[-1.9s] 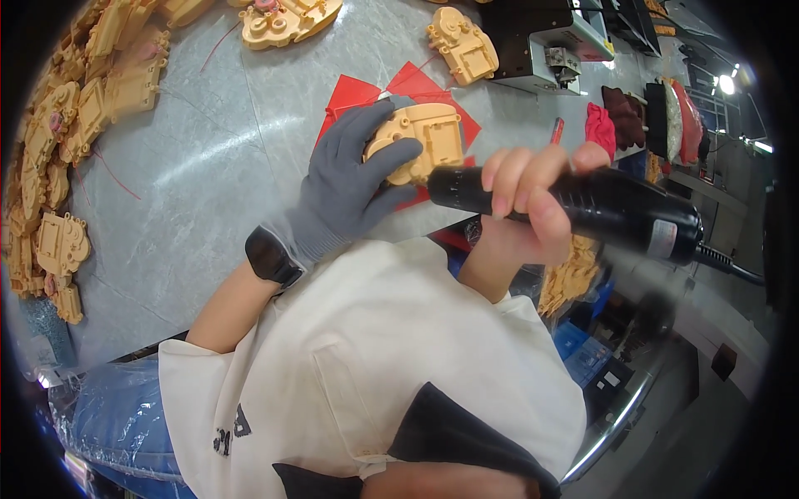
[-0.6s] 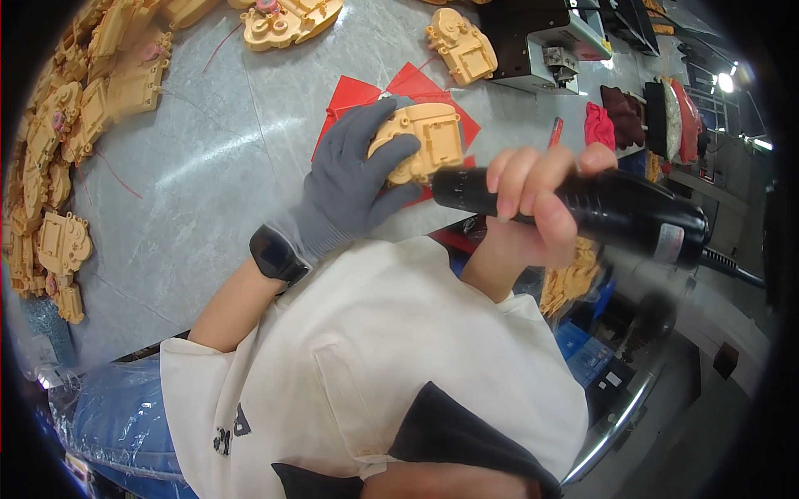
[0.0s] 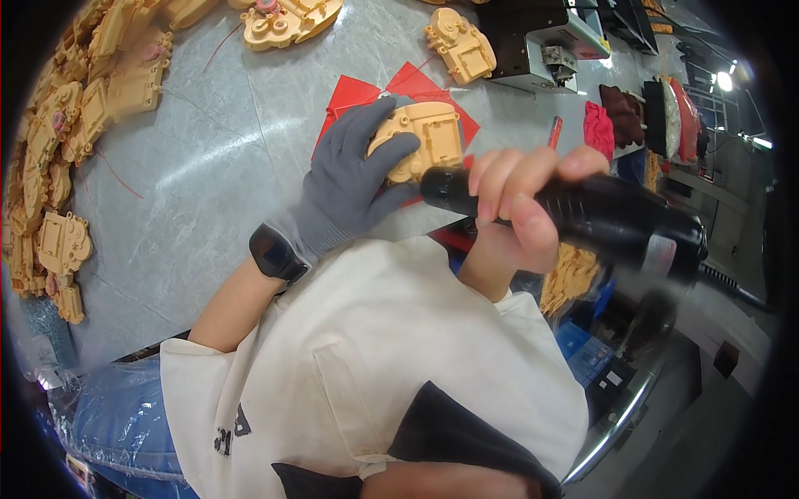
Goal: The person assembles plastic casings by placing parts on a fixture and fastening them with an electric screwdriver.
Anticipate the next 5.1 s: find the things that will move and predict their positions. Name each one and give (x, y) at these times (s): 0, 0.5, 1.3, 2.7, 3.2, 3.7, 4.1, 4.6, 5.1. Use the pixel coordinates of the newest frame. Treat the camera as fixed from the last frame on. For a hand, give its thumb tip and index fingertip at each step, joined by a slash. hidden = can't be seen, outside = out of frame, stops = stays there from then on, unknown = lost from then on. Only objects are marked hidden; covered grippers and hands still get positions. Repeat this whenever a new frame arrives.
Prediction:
black electric screwdriver: (572, 212) (560, 230) (521, 191) (405, 107) (599, 270) (655, 436) (645, 432) (721, 269) hidden
tan plastic casing: (419, 138) (416, 138) (418, 128) (431, 150) stops
left hand: (406, 187)/(411, 140) (406, 185)/(410, 136) (398, 180)/(403, 129) (448, 7)/outside outside (189, 111)/(193, 137) (191, 132)/(210, 137) (192, 151)/(211, 150) (241, 96)/(251, 103)
right hand: (517, 202)/(576, 159) (472, 218)/(542, 185) (414, 193)/(456, 147) (343, 181)/(405, 68) (549, 322)/(608, 261) (632, 483)/(643, 496) outside (695, 282)/(739, 246) unknown

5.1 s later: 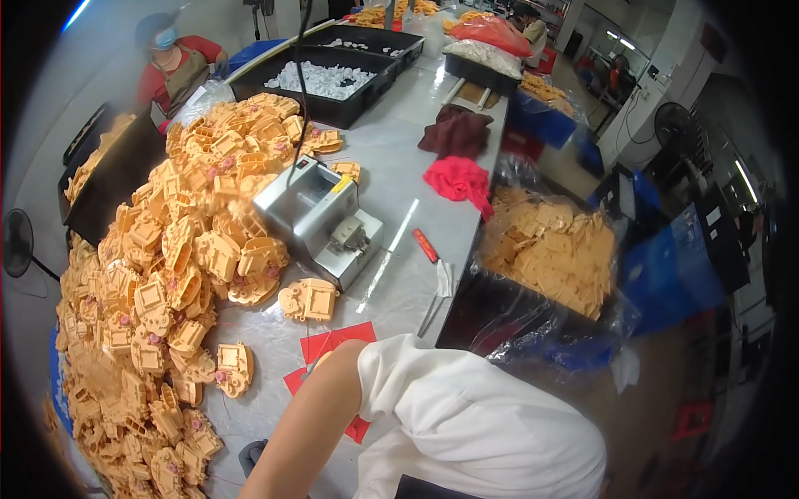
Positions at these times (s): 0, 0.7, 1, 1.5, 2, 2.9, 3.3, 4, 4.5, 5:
black electric screwdriver: hidden hidden hidden hidden (194, 411) (386, 245) (313, 371) (278, 377) (274, 378) (285, 378)
tan plastic casing: (322, 361) (322, 361) (322, 361) (322, 361) (322, 361) (328, 384) (328, 388) (333, 388) stops
left hand: (252, 423)/(260, 421) (240, 422)/(246, 416) (234, 418)/(241, 413) (237, 420)/(242, 413) (251, 408)/(256, 401) (357, 408)/(308, 383) (363, 406)/(308, 381) (363, 405)/(312, 388) (366, 409)/(311, 388) (353, 398)/(315, 383)

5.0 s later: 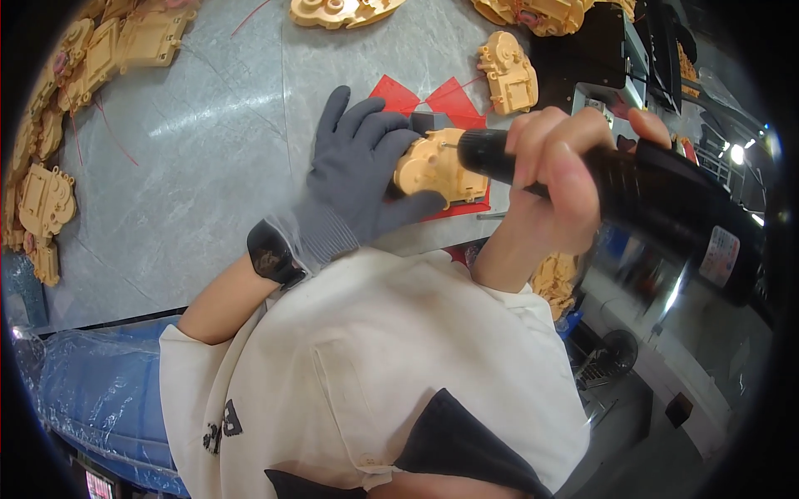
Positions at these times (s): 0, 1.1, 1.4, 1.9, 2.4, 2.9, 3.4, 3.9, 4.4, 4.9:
black electric screwdriver: (612, 187) (604, 188) (639, 232) (654, 282) (603, 466) (626, 385) (609, 399) (628, 403) (634, 394) (679, 233)
tan plastic casing: (439, 167) (432, 159) (464, 166) hidden hidden hidden hidden hidden hidden hidden
tan plastic casing: (45, 261) (45, 261) (45, 261) (45, 261) (45, 261) (32, 233) (422, 188) (455, 168) (476, 167) (452, 172)
left hand: (426, 196)/(417, 131) (430, 185)/(420, 128) (443, 171)/(420, 139) unknown
right hand: (556, 138)/(641, 96) (529, 154)/(610, 119) (661, 239)/(683, 211) (671, 309)/(696, 278) outside (651, 434)/(672, 420) (614, 469)/(614, 451) (634, 461)/(617, 473) (643, 447)/(632, 435) (683, 212)/(695, 210)

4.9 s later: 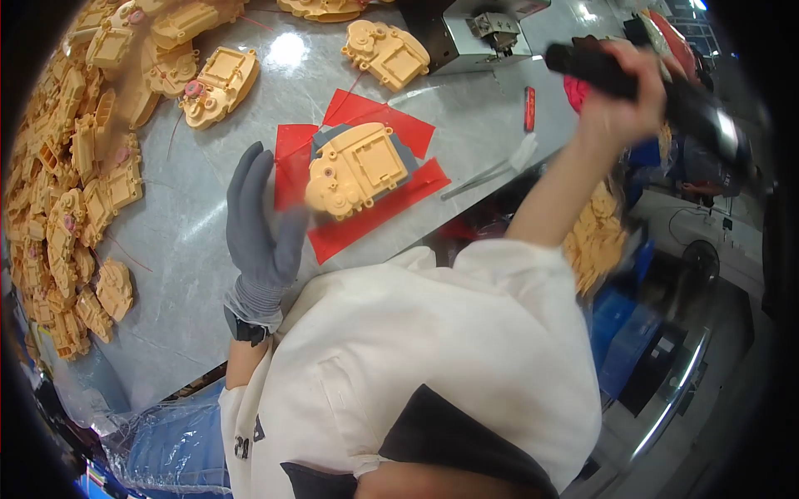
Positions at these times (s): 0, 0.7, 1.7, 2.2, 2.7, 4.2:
black electric screwdriver: (649, 90) (584, 37) (617, 31) (578, 13) (544, 203) (580, 32)
left hand: (308, 209)/(273, 157) (359, 209)/(325, 146) (353, 211)/(320, 149) (353, 210)/(319, 152) (355, 211)/(321, 144) (350, 210)/(319, 145)
right hand: (635, 61)/(650, 50) (553, 21)/(572, 8) outside outside (473, 212)/(539, 113) (548, 18)/(570, 8)

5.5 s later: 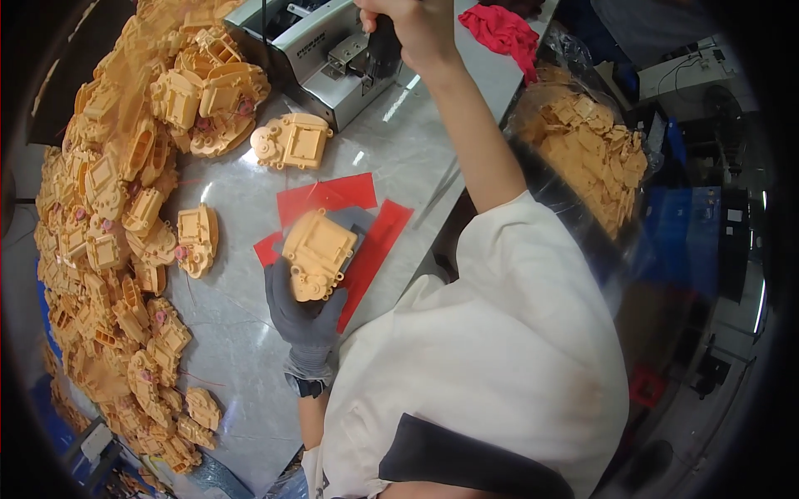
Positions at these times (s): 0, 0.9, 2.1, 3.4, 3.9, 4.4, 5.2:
black electric screwdriver: (386, 31) (370, 31) (310, 323) outside outside (392, 139) (227, 207)
right hand: outside outside (312, 330)/(272, 290) outside outside (321, 188)/(296, 79) (228, 274)/(203, 235)

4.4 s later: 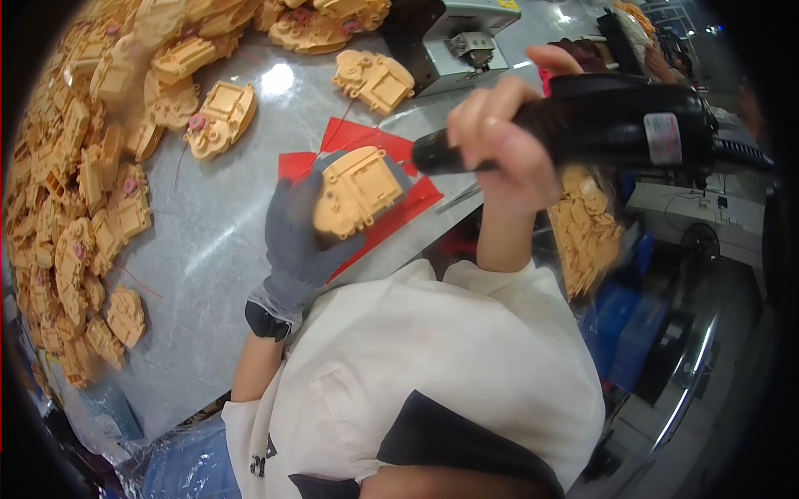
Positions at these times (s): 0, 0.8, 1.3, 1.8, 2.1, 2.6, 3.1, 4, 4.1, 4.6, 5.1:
black electric screwdriver: (568, 128) (405, 79) (417, 82) (622, 146) (614, 200) (542, 369) (557, 355) (600, 334) (639, 210) (525, 38) (610, 58)
tan plastic casing: (373, 80) (373, 80) (373, 80) (373, 80) (373, 80) (354, 73) (357, 183) (356, 172) (358, 186) stops
left hand: (352, 235)/(318, 174) (360, 235)/(324, 172) (372, 235)/(330, 169) (214, 235)/(195, 178) (185, 101)/(175, 42) (341, 98)/(347, 41) (317, 157)/(309, 94) (367, 218)/(329, 162) (366, 222)/(324, 169) (353, 229)/(324, 182) (358, 231)/(326, 175)
right hand: (490, 125)/(517, 44) (300, 152)/(309, 93) (322, 145)/(332, 85) (631, 128)/(645, 100) (617, 212)/(644, 154) (648, 399)/(691, 359) (657, 362)/(695, 320) (608, 212)/(653, 200) (620, 142)/(655, 142) (525, 12)/(527, 12) (591, 21)/(616, 12)

